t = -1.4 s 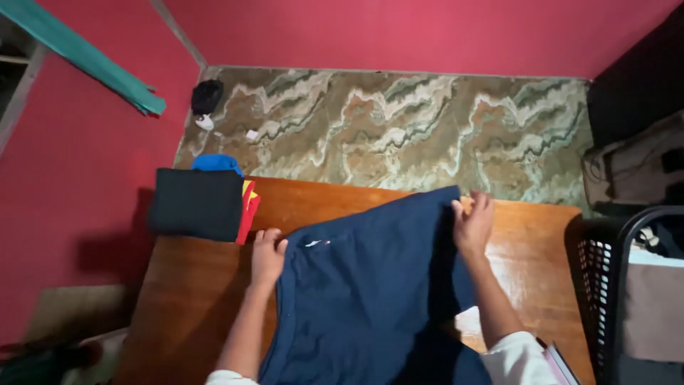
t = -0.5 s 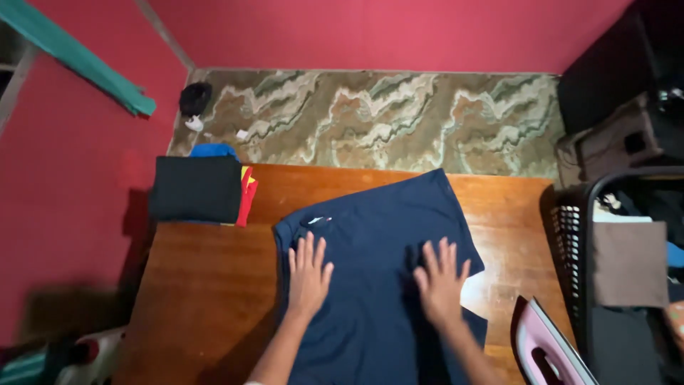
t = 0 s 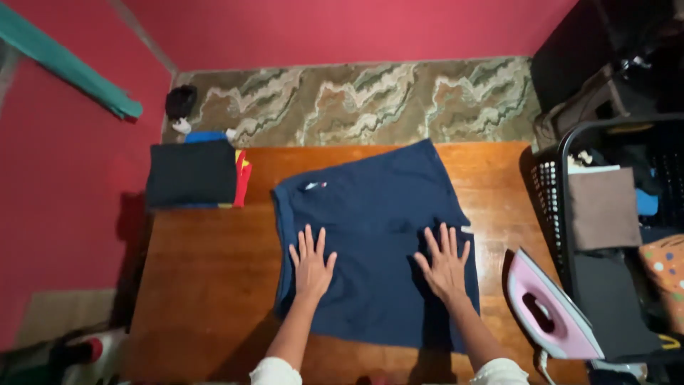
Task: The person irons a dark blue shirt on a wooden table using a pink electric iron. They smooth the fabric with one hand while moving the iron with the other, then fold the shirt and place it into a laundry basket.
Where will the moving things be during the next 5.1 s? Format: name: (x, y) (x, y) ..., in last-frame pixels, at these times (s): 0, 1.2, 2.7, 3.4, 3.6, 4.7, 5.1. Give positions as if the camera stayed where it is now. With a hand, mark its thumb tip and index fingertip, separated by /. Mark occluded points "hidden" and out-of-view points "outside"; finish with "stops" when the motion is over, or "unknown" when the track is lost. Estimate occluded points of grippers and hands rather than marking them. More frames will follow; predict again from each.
pink electric iron: (547, 310) (543, 281) (453, 298) (428, 281) (412, 291) (442, 289) (475, 259)
left hand: (334, 254)/(322, 230) (290, 285)/(286, 271) (357, 280)/(353, 256) (333, 281)/(329, 257) (312, 283)/(303, 260) (298, 288)/(290, 264) (315, 276)/(304, 252)
right hand: (416, 254)/(425, 229) (510, 302)/(525, 285) (458, 286)/(469, 299) (418, 272)/(436, 283) (396, 284)/(415, 288) (433, 284)/(446, 284) (470, 250)/(487, 254)

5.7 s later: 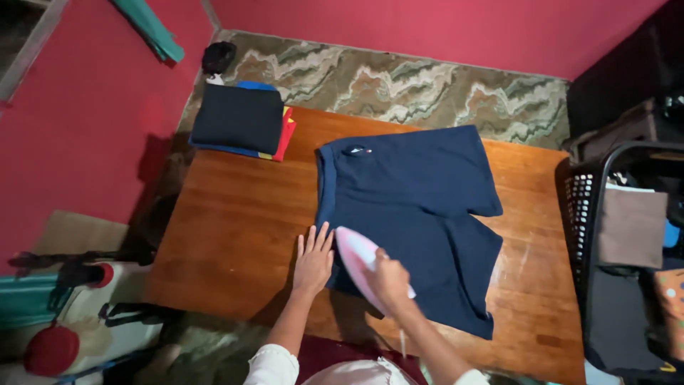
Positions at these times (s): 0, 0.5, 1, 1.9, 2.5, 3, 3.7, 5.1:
pink electric iron: (369, 269) (430, 289) (440, 291) (473, 291) (484, 273) (490, 276) (454, 289) (370, 275)
left hand: (331, 253)/(333, 230) (336, 253)/(338, 232) (369, 250)/(368, 229) (392, 264)/(394, 240) (395, 262)/(398, 239) (394, 263)/(398, 240) (393, 265)/(397, 242) (336, 249)/(339, 229)
right hand: (364, 268)/(379, 255) (431, 283)/(445, 284) (471, 256)/(485, 239) (482, 271)/(494, 280) (502, 247)/(506, 262) (508, 251)/(511, 264) (464, 264)/(472, 278) (357, 257)/(372, 257)

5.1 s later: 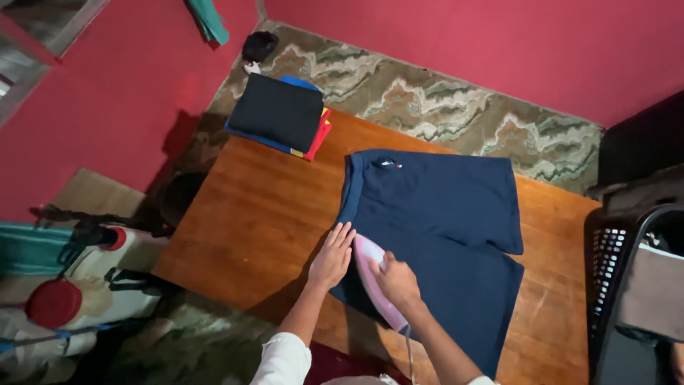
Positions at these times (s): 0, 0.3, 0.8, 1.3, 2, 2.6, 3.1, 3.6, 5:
pink electric iron: (379, 280) (381, 286) (460, 296) (490, 318) (508, 300) (505, 317) (472, 294) (416, 274) (510, 324)
left hand: (350, 249)/(355, 230) (347, 247)/(353, 224) (354, 247)/(360, 224) (434, 292)/(446, 271) (432, 293)/(445, 272) (429, 290)/(440, 270) (374, 252)/(375, 230) (369, 260)/(370, 229) (459, 254)/(478, 225)
right hand: (370, 260)/(384, 262) (366, 271)/(383, 267) (463, 276)/(476, 289) (489, 307)/(509, 317) (508, 286)/(525, 295) (503, 302)/(525, 311) (469, 288)/(490, 290) (411, 270)/(424, 255) (508, 321)/(526, 330)

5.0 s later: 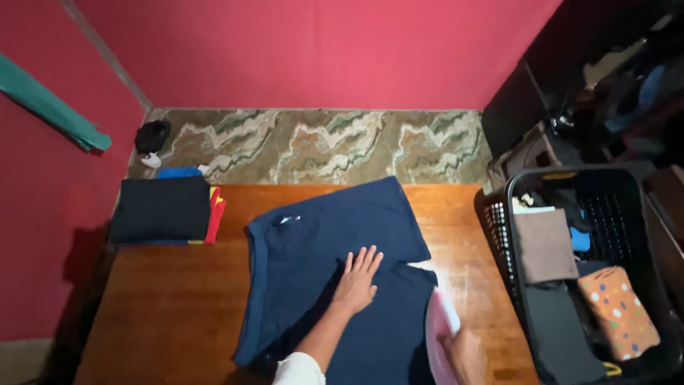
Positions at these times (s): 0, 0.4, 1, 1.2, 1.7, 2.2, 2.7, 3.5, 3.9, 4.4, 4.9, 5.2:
dark blue shorts: (337, 280) (344, 294) stops
pink electric iron: (444, 337) (466, 337) (358, 267) (403, 256) (416, 250) (415, 247) (419, 255) (416, 244) (418, 241) (343, 265) (349, 273) (336, 268)
left hand: (373, 289)/(380, 255) (387, 317)/(389, 285) (293, 267)/(285, 246) (295, 265)/(287, 244) (310, 244)/(313, 235) (305, 240)/(311, 235) (309, 237)/(308, 242) (331, 250)/(333, 232) (328, 252)/(326, 231) (285, 266)/(283, 247) (273, 276)/(271, 244) (268, 279)/(267, 247)
right hand: (440, 336)/(459, 338) (457, 338)/(482, 336) (353, 264)/(366, 249) (398, 250)/(416, 244) (412, 242)/(428, 238) (411, 238)/(428, 235) (310, 270)/(317, 238) (404, 245)/(422, 224) (419, 234)/(432, 234) (332, 273)/(343, 258) (340, 277)/(341, 261) (330, 268)/(335, 259)

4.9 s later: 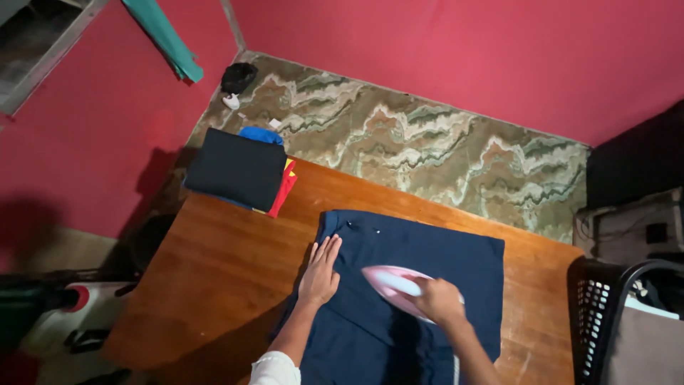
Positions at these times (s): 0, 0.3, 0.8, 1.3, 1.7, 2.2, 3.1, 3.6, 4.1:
pink electric iron: (409, 291) (397, 280) (373, 277) (468, 289) (485, 272) (489, 279) (459, 294) (409, 268) (383, 256)
left hand: (334, 272)/(341, 239) (328, 273)/(335, 240) (328, 276)/(335, 239) (360, 266)/(365, 240) (421, 264)/(425, 241) (419, 261)/(423, 237) (390, 269)/(393, 243) (344, 251)/(344, 230) (337, 248)/(338, 227)
right hand: (402, 295)/(405, 276) (393, 281)/(399, 272) (364, 281)/(371, 266) (469, 281)/(484, 287) (491, 264)/(506, 273) (496, 269)/(511, 275) (462, 297)/(475, 286) (406, 272)/(419, 266) (380, 260)/(392, 255)

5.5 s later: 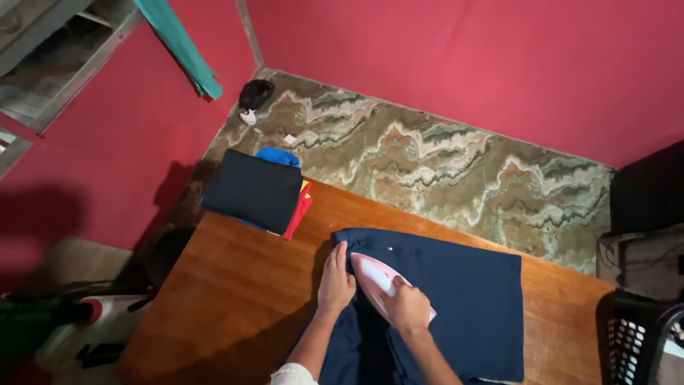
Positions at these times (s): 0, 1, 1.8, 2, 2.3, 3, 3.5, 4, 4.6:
pink electric iron: (387, 288) (514, 304) (494, 337) (476, 354) outside outside outside outside outside
left hand: (347, 274)/(344, 241) (421, 275)/(422, 251) (385, 305)/(388, 280) (353, 302)/(354, 277) (361, 318)/(361, 295) (376, 359)/(381, 332) outside/(416, 375) outside/(414, 376) outside/(380, 364)
right hand: (381, 292)/(395, 287) (513, 299)/(533, 308) (494, 331)/(511, 340) (473, 352)/(494, 349) outside outside outside outside outside

